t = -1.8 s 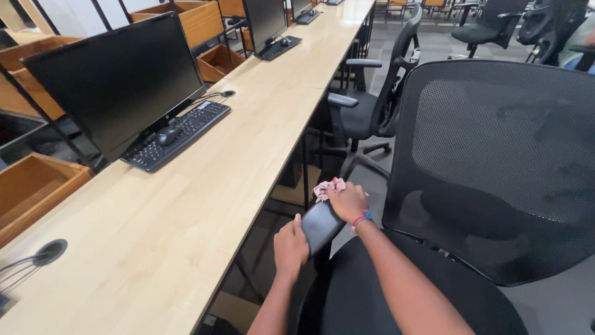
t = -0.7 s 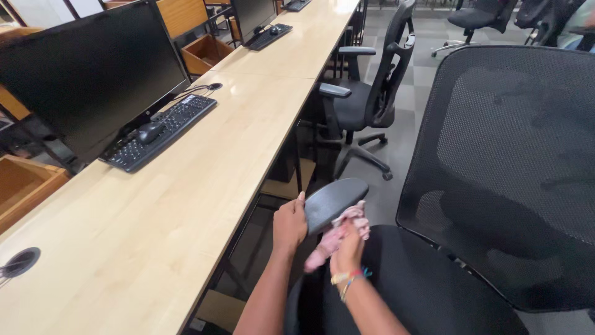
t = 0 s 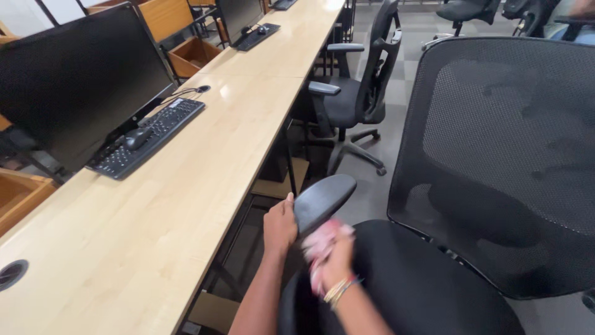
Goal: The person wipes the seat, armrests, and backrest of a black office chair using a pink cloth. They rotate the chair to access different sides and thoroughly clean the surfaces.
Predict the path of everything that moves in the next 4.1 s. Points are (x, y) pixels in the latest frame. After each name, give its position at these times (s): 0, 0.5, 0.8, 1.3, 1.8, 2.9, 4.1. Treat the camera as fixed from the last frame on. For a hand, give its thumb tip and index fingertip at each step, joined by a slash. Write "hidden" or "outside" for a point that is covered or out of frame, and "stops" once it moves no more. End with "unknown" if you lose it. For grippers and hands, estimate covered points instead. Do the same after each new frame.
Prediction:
pink checkered cloth: (323, 244) (343, 210) (330, 233) (306, 245) (314, 227) (308, 238) (355, 289)
left hand: (289, 192)/(292, 205) (288, 195)/(290, 206) (289, 192)/(291, 206) (292, 248)/(303, 249) (308, 224)/(311, 228) (307, 244)/(306, 241) (363, 288)/(347, 269)
right hand: (333, 220)/(330, 225) (333, 218)/(332, 209) (331, 241)/(333, 230) (323, 276)/(324, 246) (353, 292)/(357, 269) (354, 285)/(357, 265) (390, 280)/(406, 253)

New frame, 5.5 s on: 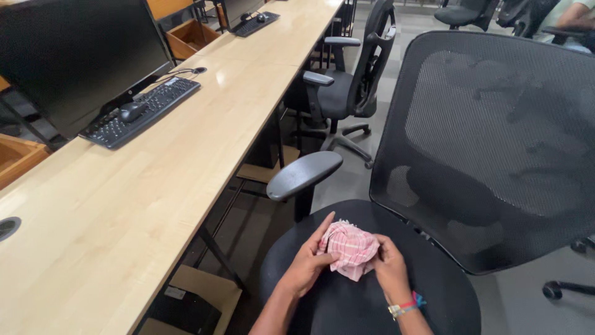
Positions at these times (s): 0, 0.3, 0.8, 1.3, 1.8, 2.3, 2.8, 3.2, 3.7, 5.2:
pink checkered cloth: (350, 248) (343, 255) (341, 251) (268, 171) (317, 145) (292, 178) (280, 196) (321, 190) (358, 253) (472, 233)
black mesh-back office chair: (418, 226) (418, 226) (418, 226) (418, 226) (398, 213) (391, 208) (390, 210) (411, 203) (432, 210) (378, 205)
left hand: (334, 260)/(332, 221) (338, 279)/(332, 262) (276, 208)/(263, 197) (273, 183)/(279, 179) (276, 186)/(274, 180) (263, 212)/(257, 200) (274, 245)/(258, 234) (322, 247)/(311, 239) (374, 121)/(400, 98) (323, 184)/(323, 178)
right hand: (364, 259)/(366, 241) (379, 260)/(385, 247) (351, 265)/(346, 246) (271, 178)/(268, 168) (317, 156)/(318, 148) (276, 192)/(293, 175) (277, 210)/(288, 191) (308, 204)/(330, 181) (362, 286)/(366, 242) (471, 248)/(485, 232)

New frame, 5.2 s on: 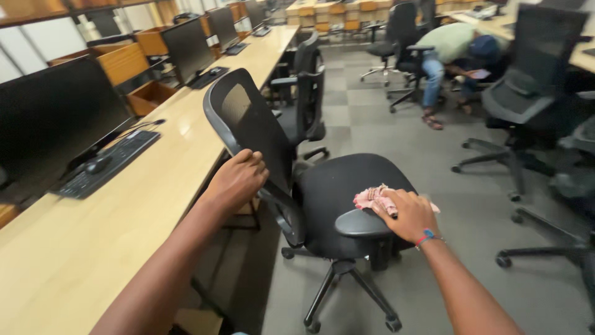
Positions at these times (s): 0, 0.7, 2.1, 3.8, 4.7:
pink checkered cloth: (375, 198) (333, 185) (327, 184) (361, 216) (334, 182)
black mesh-back office chair: (311, 195) (276, 184) (286, 178) stops
left hand: (256, 179)/(256, 176) (219, 177)/(216, 178) (319, 195)/(308, 191) (313, 198)/(306, 192) (316, 201)/(300, 212)
right hand: (375, 209)/(384, 196) (337, 194)/(341, 179) (330, 186)/(337, 187) (354, 214)/(356, 209) (327, 160)/(331, 183)

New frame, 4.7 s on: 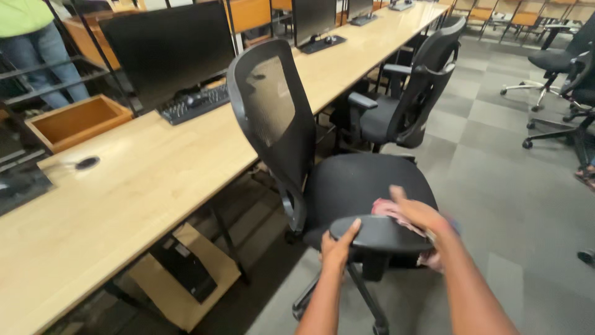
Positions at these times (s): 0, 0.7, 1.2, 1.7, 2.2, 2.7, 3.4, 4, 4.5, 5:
pink checkered cloth: (394, 213) (428, 238) (330, 230) (330, 232) (342, 208) (346, 241) (319, 218) (352, 252) (384, 270) (445, 222)
left hand: (360, 225)/(341, 225) (362, 226)/(318, 219) (283, 249)/(298, 244) (326, 228)/(330, 220) (335, 197)/(352, 201) (334, 235)/(336, 229) (329, 215)/(331, 213) (339, 244)/(337, 235) (315, 238)/(309, 233) (339, 226)/(337, 226)
right hand: (397, 186)/(390, 211) (407, 206)/(407, 219) (349, 240)/(343, 220) (344, 246)/(339, 234) (375, 220)/(381, 211) (379, 213)/(380, 213) (359, 223)/(373, 223) (386, 252)/(398, 238) (374, 262)/(379, 254) (423, 230)/(423, 219)

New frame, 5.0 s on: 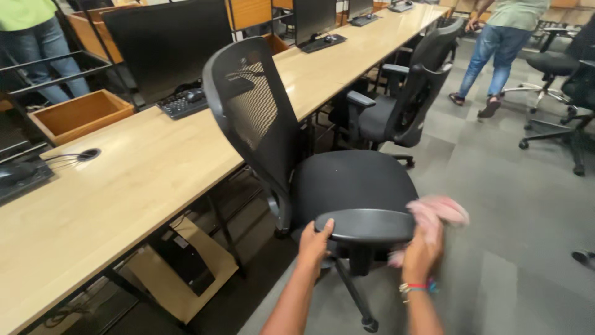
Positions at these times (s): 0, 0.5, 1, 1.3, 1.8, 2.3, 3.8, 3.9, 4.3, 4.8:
pink checkered cloth: (434, 216) (358, 217) (412, 207) (418, 224) (384, 253) (380, 260) (332, 264) (324, 251) (355, 257) (369, 275)
left hand: (332, 221)/(329, 221) (336, 229)/(327, 221) (336, 222)/(327, 215) (333, 222)/(328, 219) (337, 223)/(328, 223) (335, 234)/(334, 213) (320, 255)/(327, 248) (315, 250)/(328, 249) (363, 262)/(364, 260) (368, 288)/(372, 279)
right hand: (412, 224)/(413, 213) (299, 201)/(307, 224) (424, 215)/(416, 207) (427, 235)/(421, 226) (387, 255)/(391, 236) (380, 270)/(385, 255) (377, 280)/(386, 260) (385, 277)/(395, 262) (384, 272)/(388, 256) (378, 277)/(370, 267)

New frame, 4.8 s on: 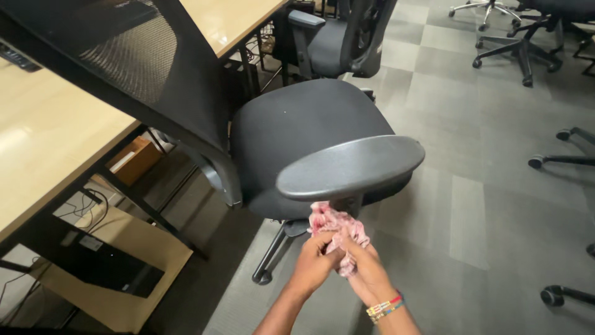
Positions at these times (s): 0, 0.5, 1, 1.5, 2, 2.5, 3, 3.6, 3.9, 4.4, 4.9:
pink checkered cloth: (338, 231) (393, 206) (351, 226) (469, 174) (255, 186) (422, 134) (399, 199) (289, 226) (279, 195) (224, 163) (385, 123)
left hand: (339, 247)/(343, 235) (284, 203)/(302, 188) (275, 204)/(292, 196) (275, 199)/(296, 188) (276, 202)/(299, 198) (296, 195)/(278, 164) (288, 200)/(270, 171) (274, 211)/(289, 201) (268, 185)/(280, 168) (239, 160)/(237, 155) (377, 131)/(394, 109)
right hand: (350, 232)/(339, 221) (343, 224)/(353, 207) (346, 231)/(354, 219) (464, 181)/(470, 158) (254, 182)/(253, 181) (431, 130)/(407, 117) (391, 209)/(388, 200) (327, 223)/(320, 222) (377, 200)/(351, 211) (382, 195)/(350, 208) (365, 187)/(358, 196)

